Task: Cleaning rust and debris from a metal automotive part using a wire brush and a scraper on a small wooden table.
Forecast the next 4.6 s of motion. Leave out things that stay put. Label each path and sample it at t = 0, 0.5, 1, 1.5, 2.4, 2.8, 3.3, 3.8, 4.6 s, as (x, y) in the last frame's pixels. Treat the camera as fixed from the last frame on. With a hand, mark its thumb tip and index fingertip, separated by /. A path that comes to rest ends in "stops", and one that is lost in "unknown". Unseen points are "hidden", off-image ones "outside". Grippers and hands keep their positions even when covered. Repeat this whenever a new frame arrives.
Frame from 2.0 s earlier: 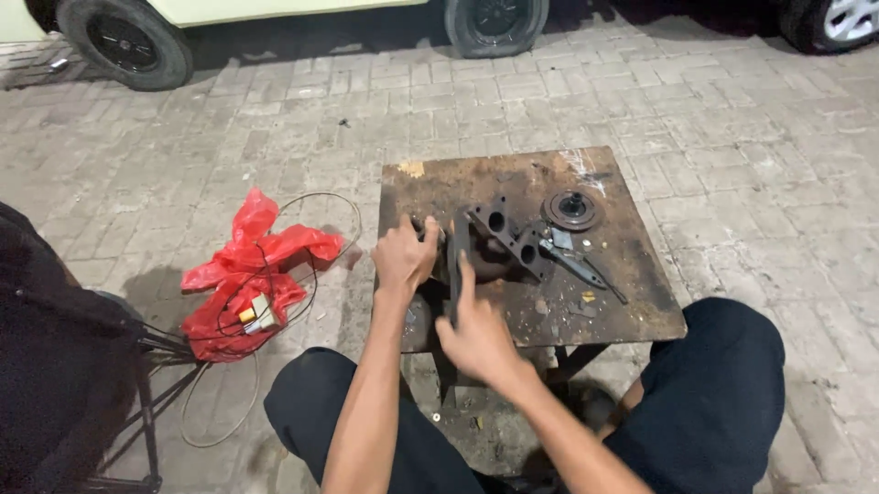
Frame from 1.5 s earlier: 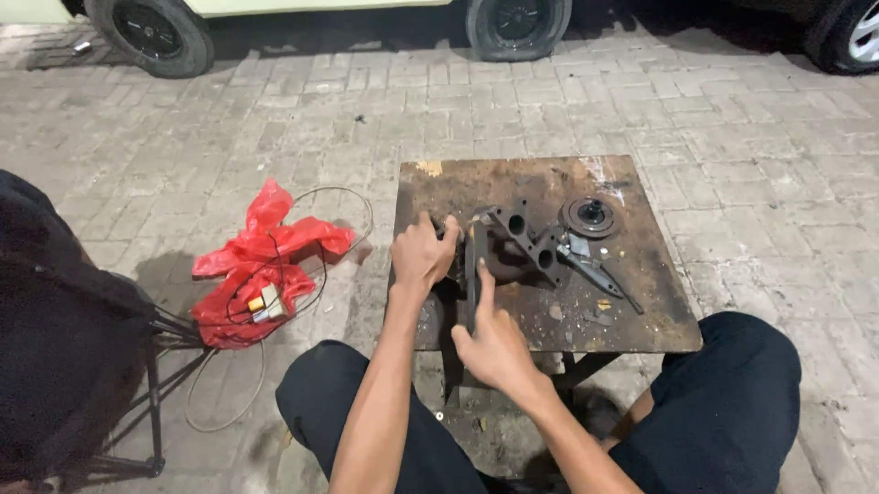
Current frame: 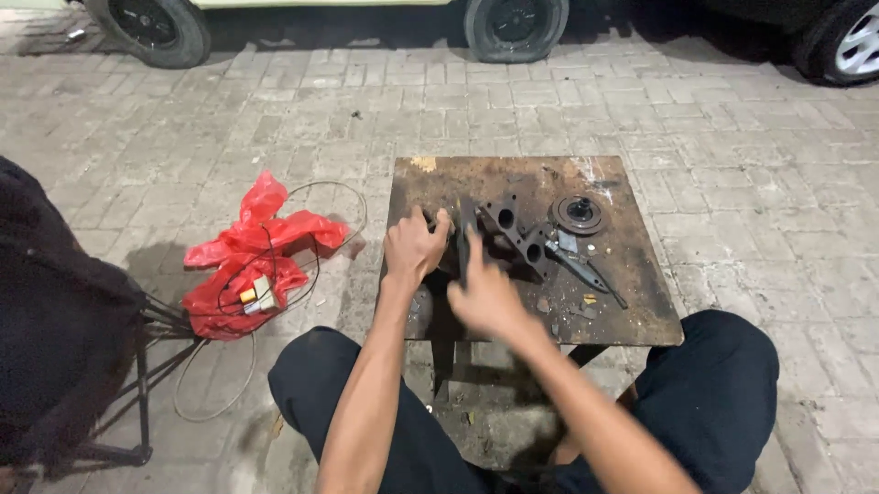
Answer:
right hand: (448, 293)/(463, 235) (452, 281)/(465, 223) (454, 280)/(467, 227) (447, 274)/(463, 218) (444, 295)/(465, 236) (444, 323)/(467, 264) (444, 321)/(464, 259) (444, 315)/(464, 254) (438, 305)/(465, 243)

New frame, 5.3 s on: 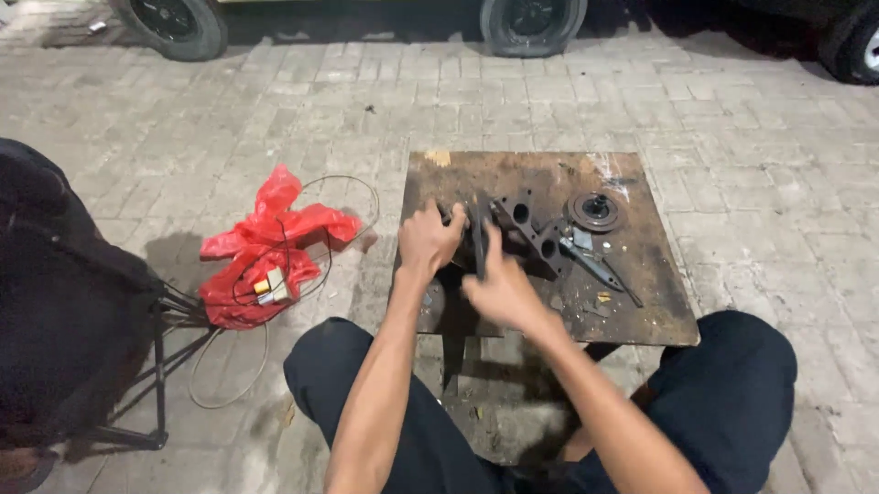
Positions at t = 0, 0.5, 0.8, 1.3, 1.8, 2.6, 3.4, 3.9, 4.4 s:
wire brush with dark handle: (479, 239) (483, 232) (484, 236) (486, 247) (484, 248) (474, 214) (484, 242) (483, 240) (487, 257)
right hand: (465, 289)/(484, 231) (462, 285)/(483, 225) (469, 288)/(490, 226) (467, 305)/(490, 245) (465, 315)/(486, 253) (462, 261)/(477, 205) (468, 312)/(482, 244) (466, 300)/(484, 238) (474, 325)/(489, 263)

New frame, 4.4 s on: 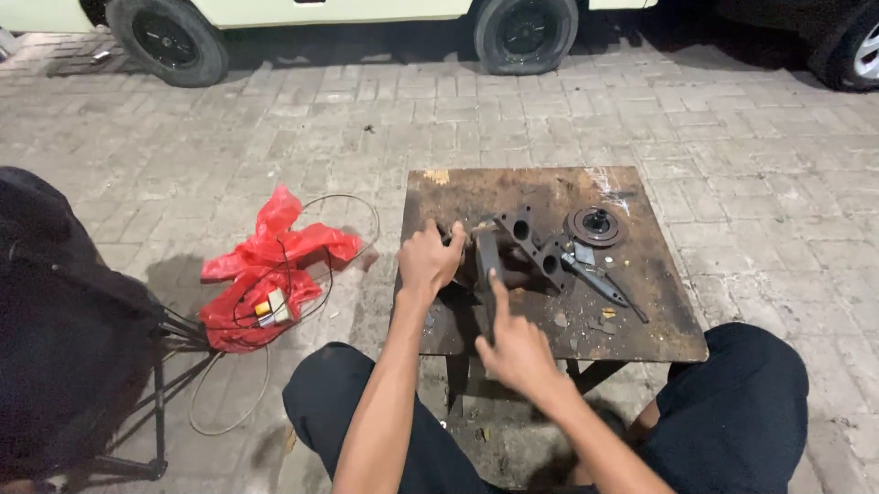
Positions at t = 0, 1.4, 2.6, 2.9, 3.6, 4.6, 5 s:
wire brush with dark handle: (489, 277) (483, 254) (483, 257) (486, 267) (481, 252) (479, 248) (487, 266)
right hand: (478, 347)/(491, 283) (471, 321)/(482, 256) (470, 314)/(485, 250) (472, 338)/(486, 267) (468, 308)/(482, 245) (467, 300)/(478, 240) (478, 339)/(489, 267)

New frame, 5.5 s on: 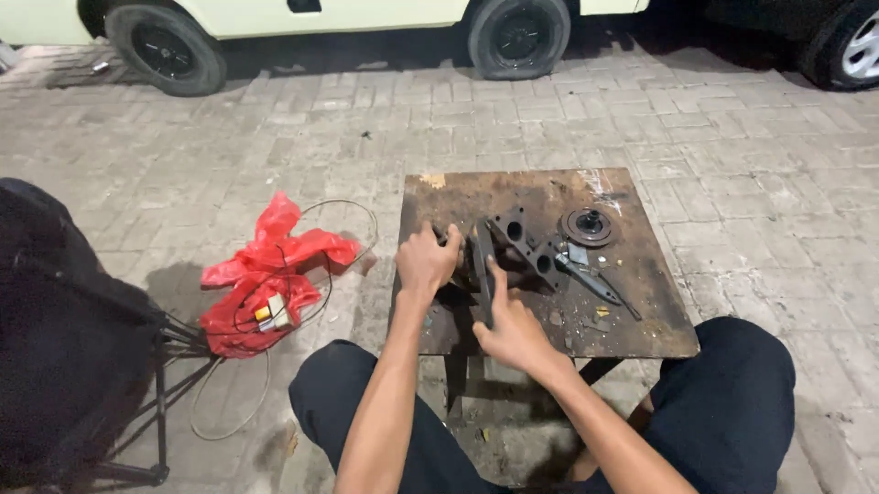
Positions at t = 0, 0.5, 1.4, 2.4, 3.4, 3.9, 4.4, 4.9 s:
wire brush with dark handle: (485, 266) (489, 288) (570, 342) (563, 344) (560, 343) stops
left hand: (456, 228)/(435, 238) (454, 230)/(433, 241) (451, 226)/(427, 229) (452, 226)/(434, 219) (454, 231)/(438, 229) (455, 230)/(445, 231) (454, 230)/(441, 232) (437, 222)/(428, 208)
right hand: (477, 331)/(487, 264) (494, 354)/(495, 288) (583, 378)/(570, 333) (578, 371)/(568, 338) (574, 371)/(564, 336) (572, 370)/(562, 335) (568, 370)/(559, 334) (568, 364)/(558, 335)

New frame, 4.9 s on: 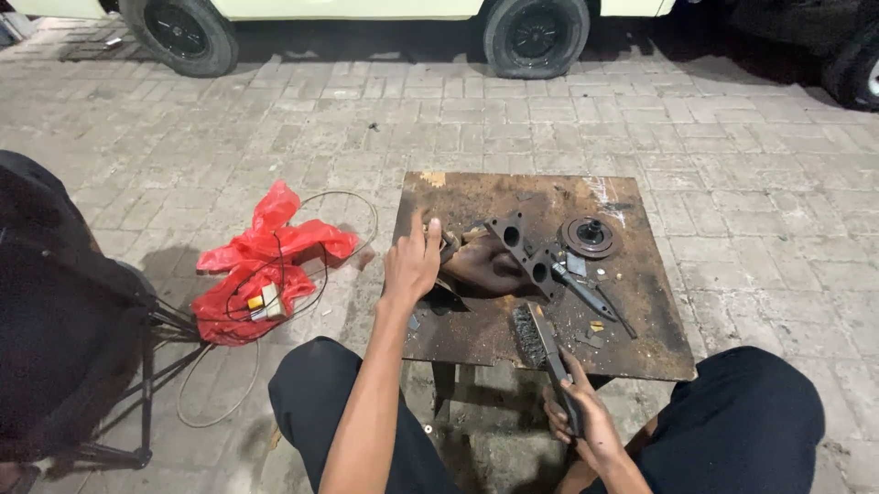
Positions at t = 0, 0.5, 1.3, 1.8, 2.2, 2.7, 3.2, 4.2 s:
wire brush with dark handle: (548, 351) (544, 351) (465, 272) (458, 275) (451, 285) (450, 288) (461, 269) (472, 289)
left hand: (434, 222)/(426, 206) (423, 218)/(418, 218) (429, 222)/(443, 224) (449, 230)/(451, 235) (448, 230)/(451, 233) (449, 229)/(452, 233) (449, 229)/(445, 235) (446, 232)/(440, 231)
right hand: (562, 377)/(554, 346) (552, 378)/(549, 347) (444, 306)/(475, 263) (440, 311)/(469, 269) (434, 318)/(465, 272) (435, 332)/(463, 270) (438, 301)/(466, 256) (464, 344)/(500, 296)

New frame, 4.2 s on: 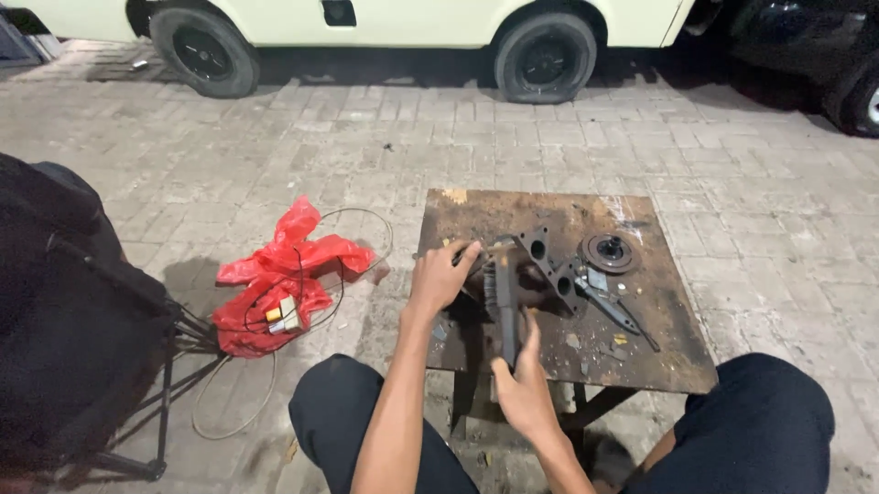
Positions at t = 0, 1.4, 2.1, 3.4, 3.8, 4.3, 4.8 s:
wire brush with dark handle: (504, 301) (493, 273) (493, 276) (494, 277) (490, 289) (491, 287) (495, 271)
right hand: (498, 353)/(530, 307) (475, 312)/(503, 270) (476, 312)/(504, 270) (472, 318)/(500, 276) (465, 343)/(494, 294) (470, 330)/(499, 286) (477, 309)/(504, 261)

